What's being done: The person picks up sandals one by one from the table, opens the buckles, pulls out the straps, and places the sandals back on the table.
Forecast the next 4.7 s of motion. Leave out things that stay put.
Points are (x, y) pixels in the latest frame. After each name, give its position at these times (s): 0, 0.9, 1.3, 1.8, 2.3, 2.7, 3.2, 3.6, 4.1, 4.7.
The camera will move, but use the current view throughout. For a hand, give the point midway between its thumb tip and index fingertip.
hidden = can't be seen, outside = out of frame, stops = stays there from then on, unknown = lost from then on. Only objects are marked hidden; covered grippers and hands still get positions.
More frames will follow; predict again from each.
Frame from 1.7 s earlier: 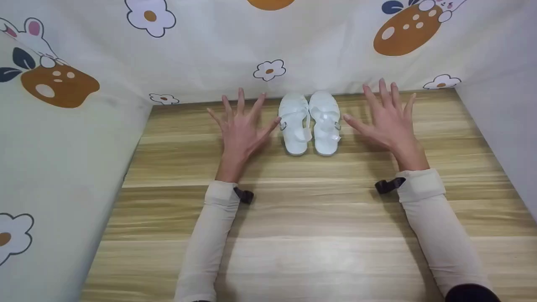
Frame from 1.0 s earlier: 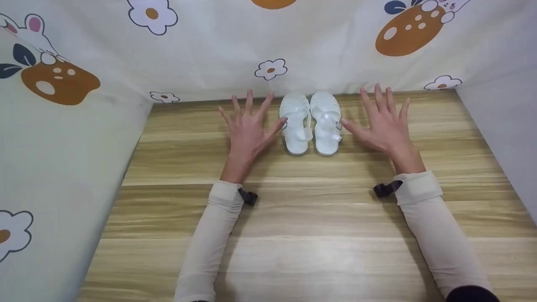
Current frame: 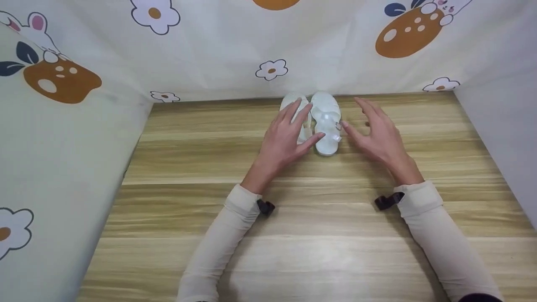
white buckle sandal: (326, 123) (326, 123) (326, 124) (327, 124) (328, 127) (332, 132) (328, 152) (328, 158) stops
left hand: (314, 122) (315, 133) (311, 136) (315, 136) (317, 140) (320, 145) (317, 161) (319, 171) (338, 165) (336, 168)
right hand: (346, 113) (334, 128) (333, 128) (330, 132) (333, 135) (337, 146) (335, 162) (336, 169) (339, 171) (345, 172)

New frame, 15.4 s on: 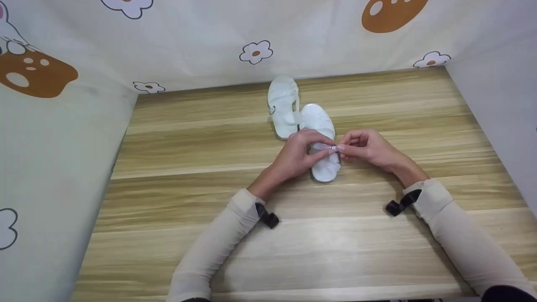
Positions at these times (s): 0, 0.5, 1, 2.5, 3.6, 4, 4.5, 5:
white buckle sandal: (321, 142) (321, 142) (321, 142) (322, 143) (321, 144) (321, 142) (321, 139) (323, 127)
left hand: (331, 150) (332, 150) (331, 150) (331, 149) (316, 139) (311, 141) (314, 142) (321, 135)
right hand: (336, 152) (336, 152) (338, 154) (333, 157) (331, 153) (330, 150) (327, 149) (329, 139)

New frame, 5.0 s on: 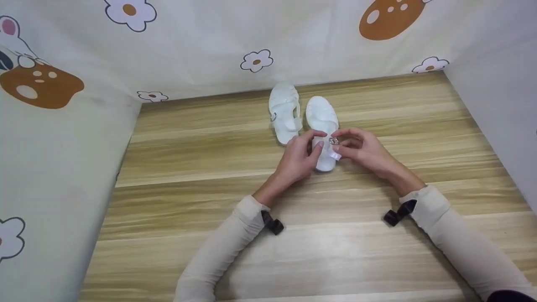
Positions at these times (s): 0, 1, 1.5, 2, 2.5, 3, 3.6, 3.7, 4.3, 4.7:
white buckle sandal: (323, 133) (329, 113) (325, 109) stops
left hand: (322, 141) (334, 116) (329, 110) (326, 114) (329, 115) (321, 102) (279, 100) (274, 103) (270, 119) (272, 121)
right hand: (330, 145) (334, 118) (330, 114) (329, 117) (332, 114) (337, 104) (302, 110) (298, 111) (290, 121) (289, 121)

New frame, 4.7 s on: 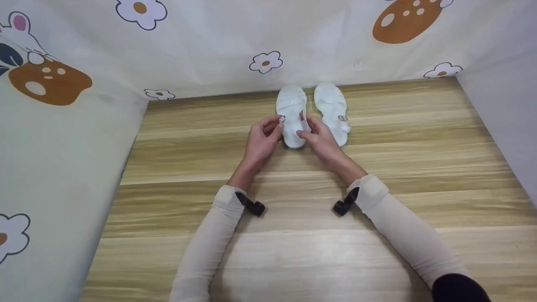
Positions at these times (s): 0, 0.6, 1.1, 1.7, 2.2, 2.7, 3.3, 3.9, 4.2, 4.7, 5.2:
white buckle sandal: (292, 116) (296, 115) (300, 124) (304, 139) (305, 143) stops
left hand: (280, 123) (283, 123) (287, 135) (292, 148) (291, 155) stops
right hand: (296, 124) (300, 125) (308, 135) (316, 153) (315, 158) (315, 148) (297, 147) (295, 156) stops

